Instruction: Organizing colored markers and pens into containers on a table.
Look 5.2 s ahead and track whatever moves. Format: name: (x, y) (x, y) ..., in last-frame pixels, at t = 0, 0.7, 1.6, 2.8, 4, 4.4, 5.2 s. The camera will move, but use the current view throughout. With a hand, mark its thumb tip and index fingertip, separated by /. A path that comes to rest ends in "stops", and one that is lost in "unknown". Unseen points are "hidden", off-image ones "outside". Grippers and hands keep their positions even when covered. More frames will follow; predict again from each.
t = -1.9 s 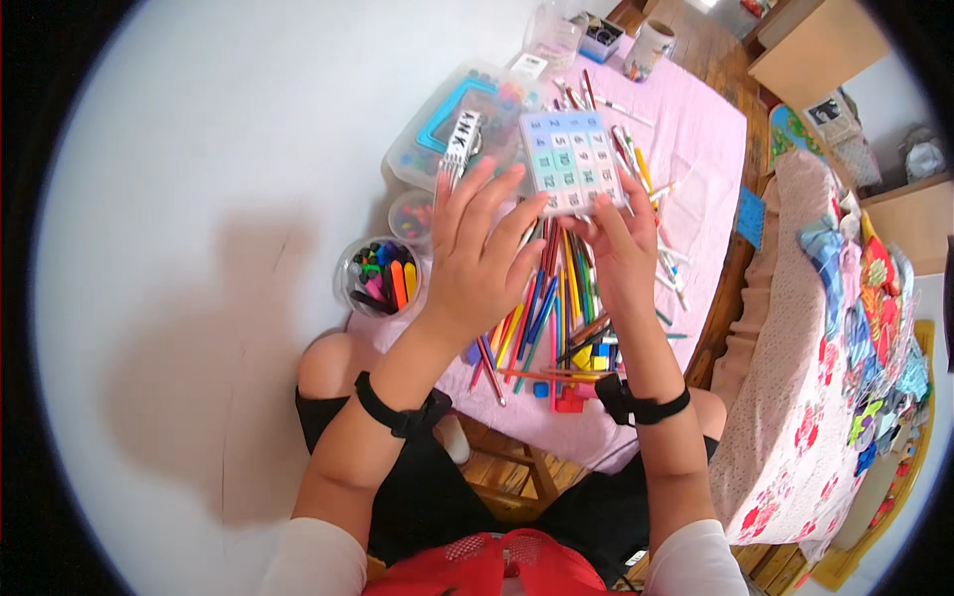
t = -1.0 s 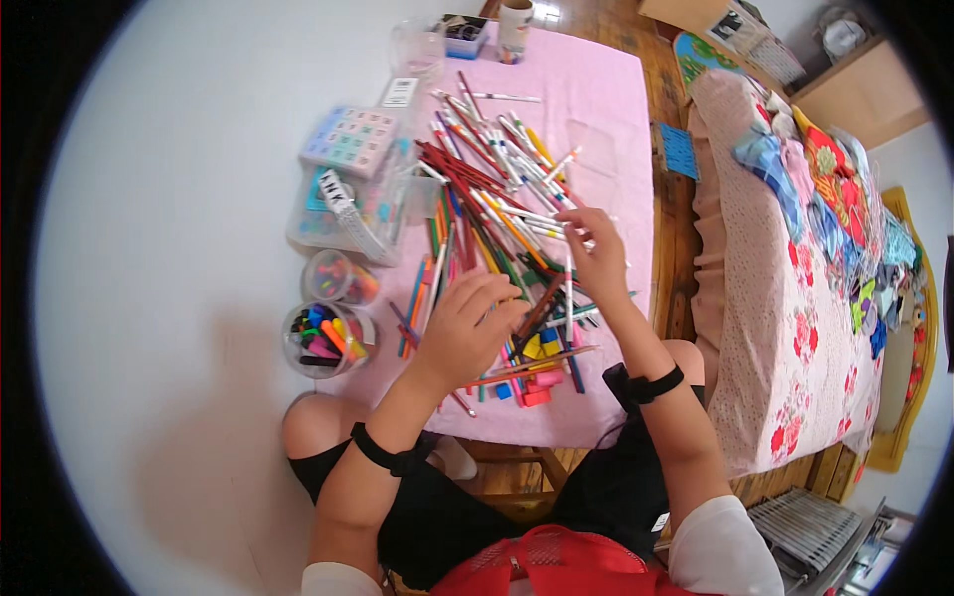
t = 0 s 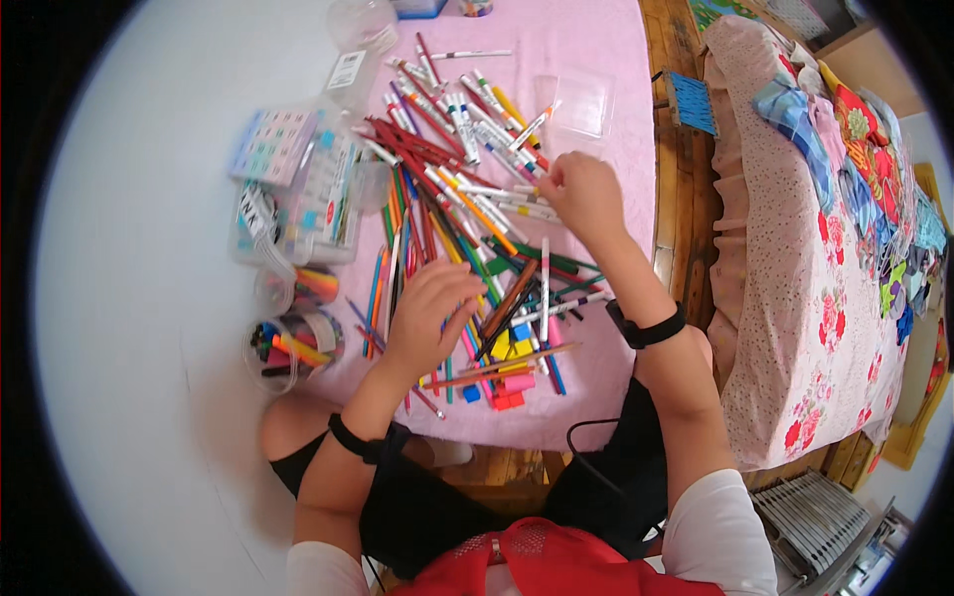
clear hinged plastic case: (540, 213) (417, 277) (443, 408) (451, 407) (478, 435) stops
pink cylinder block: (517, 383) (517, 383) hidden (568, 353) (487, 410) (479, 414) (483, 395)
red block: (508, 401) (508, 401) hidden hidden (490, 447) (492, 458) (489, 422)
red block: hidden (501, 401) hidden hidden (509, 444) (506, 456) (500, 455)
left hand: (475, 307)/(480, 291) (406, 267)/(415, 253) (436, 402)/(439, 380) (446, 392)/(447, 369) (475, 442)/(494, 395) (477, 441)/(495, 388) (473, 437)/(489, 389)
right hand: (542, 182)/(558, 185) (514, 373)/(527, 340) (507, 362)/(505, 349) (541, 347)/(549, 350) (509, 418)/(486, 412) (518, 439)/(493, 438) (513, 445)/(508, 431)

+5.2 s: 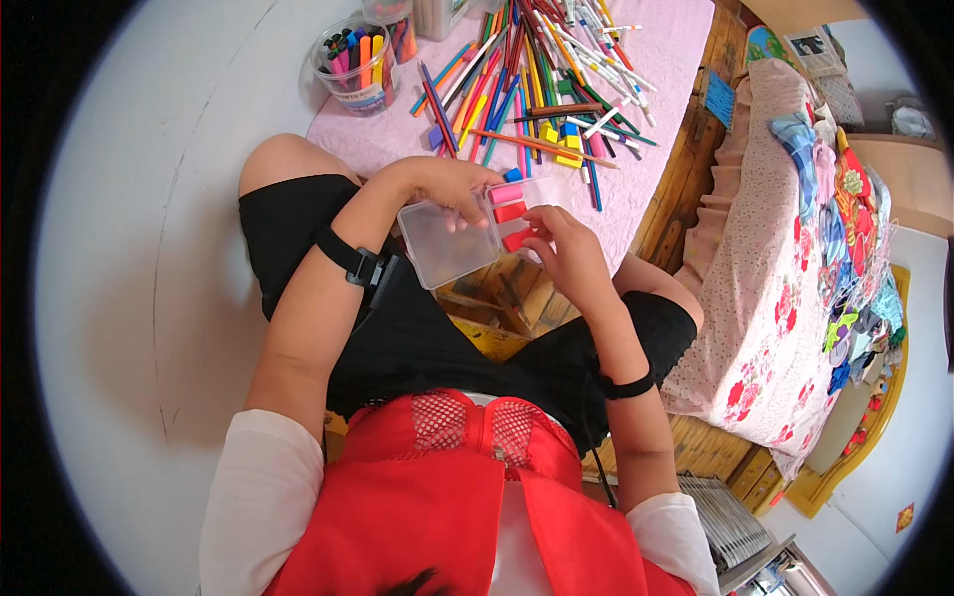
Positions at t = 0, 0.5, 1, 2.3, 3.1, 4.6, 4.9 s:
clear hinged plastic case: (484, 231) (466, 245) (481, 222) (489, 201) (491, 172) stops
pink cylinder block: (505, 194) (488, 227) (510, 214) (515, 192) (512, 178) stops
red block: (510, 212) (491, 243) (517, 228) (525, 202) (510, 189) stops
red block: (517, 240) (494, 259) (521, 236) (528, 206) (508, 195) stops
blue cube block: (513, 174) (515, 178) (517, 192) (503, 178) (493, 169) hidden hidden
long yellow block: (568, 159) (568, 159) (568, 159) hidden (542, 157) (570, 169) (571, 171)
left hand: (484, 227)/(508, 197) (456, 248)/(483, 227) (480, 231)/(499, 199) (490, 203)/(505, 178) (474, 174)/(473, 157) (485, 220)/(526, 190) (485, 217)/(523, 200)
right hand: (528, 240)/(530, 222) (535, 185)/(520, 166) (525, 207)/(516, 184) (571, 139)/(568, 119) (545, 170)/(542, 149) (576, 180)/(573, 161) (579, 181)/(579, 163)

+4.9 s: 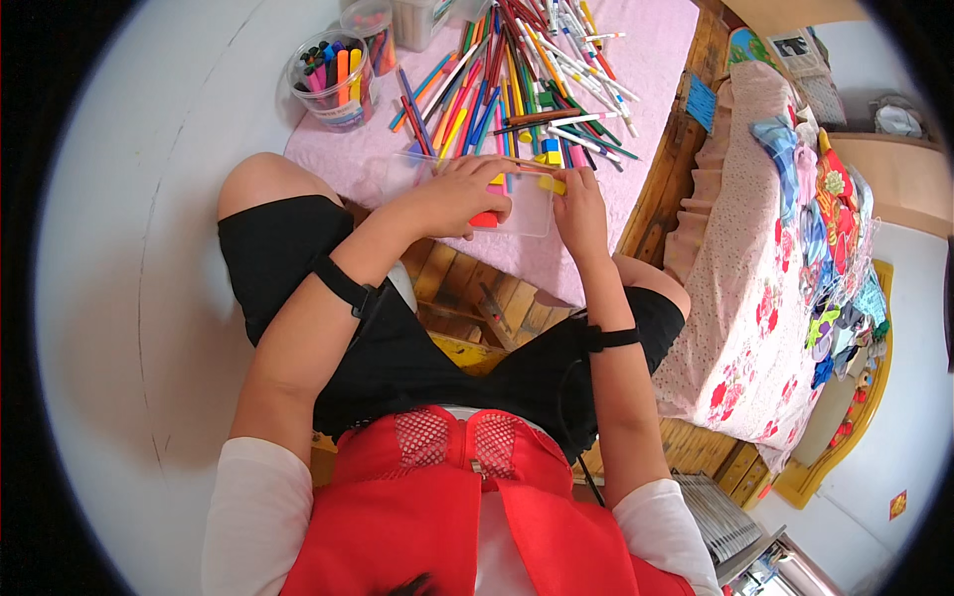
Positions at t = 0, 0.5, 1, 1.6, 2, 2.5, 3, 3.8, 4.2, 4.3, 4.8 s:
clear hinged plastic case: (468, 197) (468, 197) (468, 197) (468, 197) (468, 197) (468, 197) (489, 201) (493, 215) (494, 222) stops
red block: (491, 206) (491, 206) (491, 206) (491, 206) (491, 206) (491, 206) (507, 217) (515, 227) stops
red block: (484, 221) (484, 221) (484, 221) (484, 221) (484, 221) (484, 221) (503, 229) (513, 241) stops
long yellow block: (552, 183) (514, 224) (513, 223) (513, 223) (513, 223) (513, 223) (530, 237) (534, 242) (541, 243) stops
blue cube block: (552, 145) (552, 145) (553, 144) (555, 143) (519, 195) (510, 195) (526, 207) (530, 213) stops
yellow cube block: (553, 156) (553, 156) (552, 155) (550, 153) (516, 208) (509, 210) (526, 222) (531, 227) stops
pink cylinder block: (577, 155) (577, 155) (577, 155) (577, 155) (577, 155) (578, 157) (578, 159) (544, 220) stops
purple block: (414, 153) (414, 153) (414, 153) (414, 153) (414, 153) (414, 153) (414, 153) (414, 153) (414, 153) (414, 153) (434, 128)
left hand: (465, 232)/(503, 215) (465, 227)/(508, 181) (469, 221)/(512, 176) (469, 223)/(511, 171) (470, 226)/(511, 163) (469, 223)/(512, 170) (485, 234)/(528, 187) (497, 247)/(536, 190) (522, 241)/(548, 191) (525, 202)/(534, 163) (424, 145)/(425, 133)
right hand: (559, 193)/(559, 176) (526, 232)/(524, 215) (562, 162)/(552, 139) (549, 165)/(551, 136) (514, 215)/(519, 181) (552, 166)/(552, 155) (575, 162)/(584, 154) (537, 229)/(547, 207) (564, 215)/(566, 200) (565, 213)/(568, 198) (550, 159)/(550, 150)

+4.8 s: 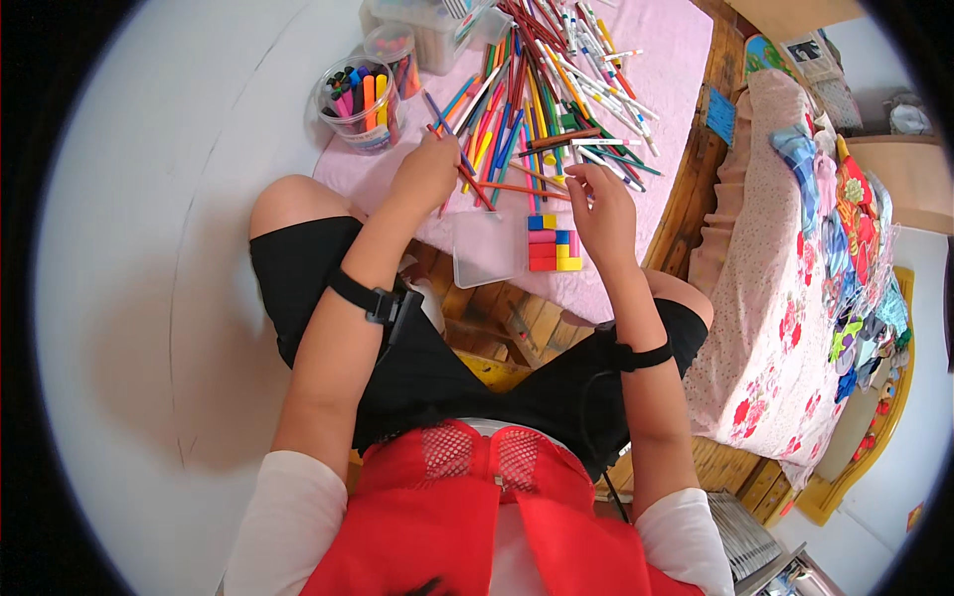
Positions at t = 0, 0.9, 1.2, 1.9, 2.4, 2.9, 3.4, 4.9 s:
purple block: (459, 153) (500, 104) (525, 182) (526, 218) (514, 207) (519, 215) (521, 220) hidden
small pink block: hidden hidden (537, 163) (529, 179) (524, 188) hidden hidden hidden
small yellow block: hidden hidden hidden (539, 192) (515, 196) (520, 203) (520, 206) hidden
green cube block: hidden hidden hidden hidden (568, 117) (571, 177) (562, 224) hidden
brown marker: (563, 137) (563, 137) (558, 135) (549, 132) (549, 132) (551, 169) stops
left hand: (450, 168)/(451, 157) (516, 87)/(512, 92) (529, 153)/(543, 162) (513, 178)/(529, 185) (514, 172)/(526, 180) (523, 177)/(535, 187) (523, 181)/(534, 191) (589, 228)/(589, 222)
right hand: (573, 182)/(573, 174) (554, 174)/(545, 156) (548, 168)/(545, 155) (538, 189)/(539, 175) (567, 126)/(567, 115) (563, 187)/(578, 171) (562, 230)/(564, 210) unknown

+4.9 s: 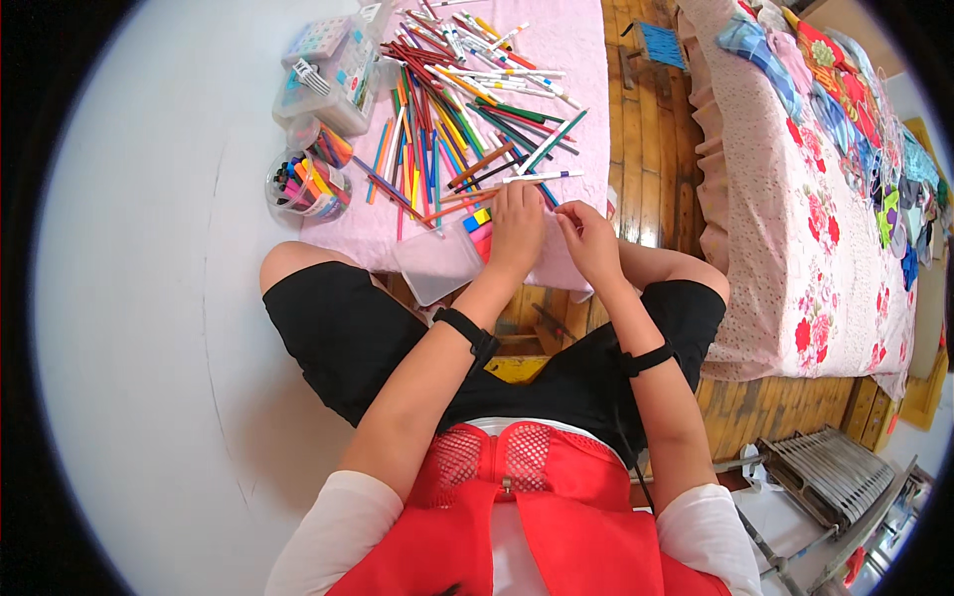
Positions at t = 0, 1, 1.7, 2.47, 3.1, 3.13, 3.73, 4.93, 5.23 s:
clear hinged plastic case: (468, 250) (468, 250) (453, 235) stops
left hand: (542, 204)/(538, 198) (542, 238)/(524, 192) (511, 254)/(508, 194) (552, 247)/(556, 188) (444, 160)/(433, 127) (439, 153)/(427, 122) (453, 114)/(438, 86) (411, 92)/(404, 95) (401, 96)/(386, 76)

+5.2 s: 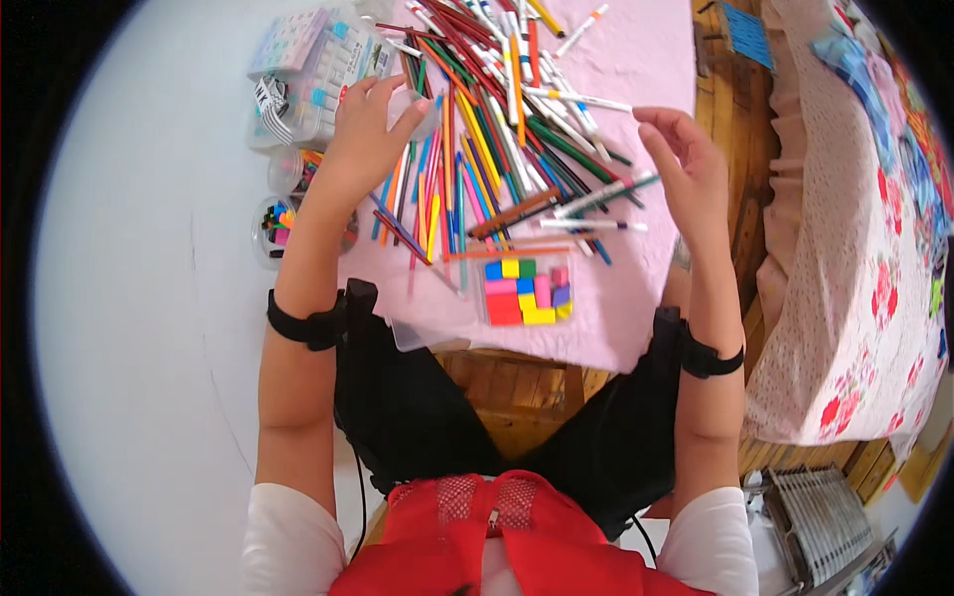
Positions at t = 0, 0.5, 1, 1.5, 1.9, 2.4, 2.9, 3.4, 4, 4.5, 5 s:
left hand: (415, 107)/(395, 75) (724, 318)/(744, 281) (723, 338)/(745, 309) (607, 331)/(627, 310) (589, 347)/(610, 328) (555, 340)/(575, 320) (510, 334)/(524, 313) (513, 331)/(522, 312) (613, 324)/(630, 310) (692, 235)/(713, 206) (663, 258)/(683, 223)
right hand: (642, 131)/(638, 117) (875, 375)/(874, 354) (790, 375)/(789, 364) (817, 388)/(817, 373) (803, 419)/(806, 406) (781, 399)/(784, 382) (683, 376)/(690, 353) (669, 361)/(675, 340) (738, 326)/(743, 309) (721, 219)/(719, 209) (694, 197)/(693, 194)

